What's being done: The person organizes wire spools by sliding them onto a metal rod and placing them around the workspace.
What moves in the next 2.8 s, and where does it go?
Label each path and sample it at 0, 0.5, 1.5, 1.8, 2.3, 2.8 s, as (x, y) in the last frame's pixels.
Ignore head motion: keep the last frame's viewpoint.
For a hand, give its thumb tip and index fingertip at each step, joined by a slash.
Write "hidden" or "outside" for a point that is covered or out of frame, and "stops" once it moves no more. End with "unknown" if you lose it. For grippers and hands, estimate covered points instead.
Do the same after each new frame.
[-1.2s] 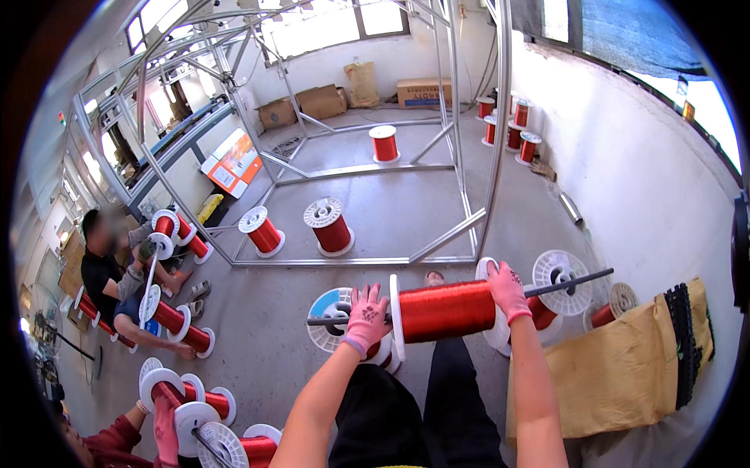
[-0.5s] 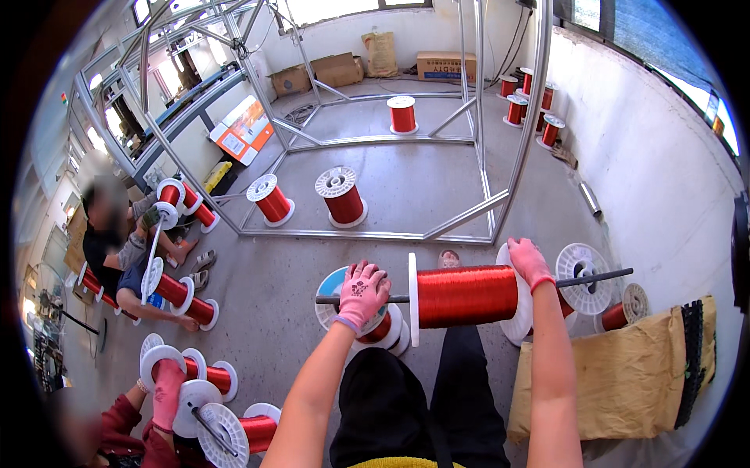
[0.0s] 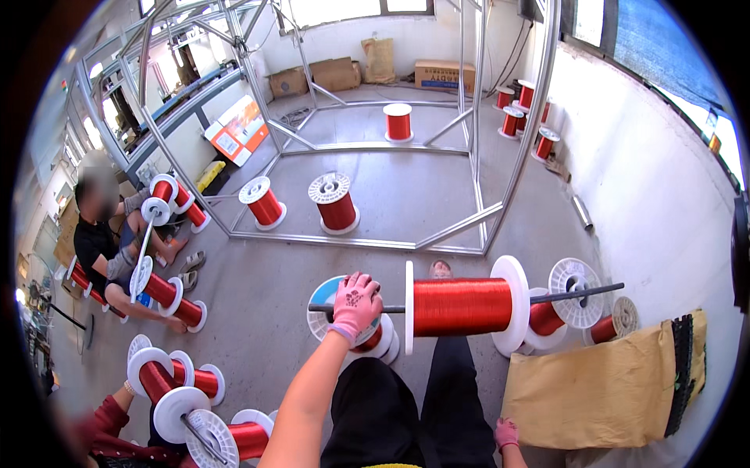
left hand: (377, 295)/(377, 288) (379, 294)/(378, 288) (388, 323)/(382, 302) (384, 318)/(381, 297) (387, 319)/(382, 304) (385, 314)/(382, 304)
right hand: (501, 416)/(504, 413) (534, 365)/(534, 362) (499, 386)/(507, 376) (510, 390)/(515, 388) (545, 282)/(556, 267) (502, 261)/(510, 267)

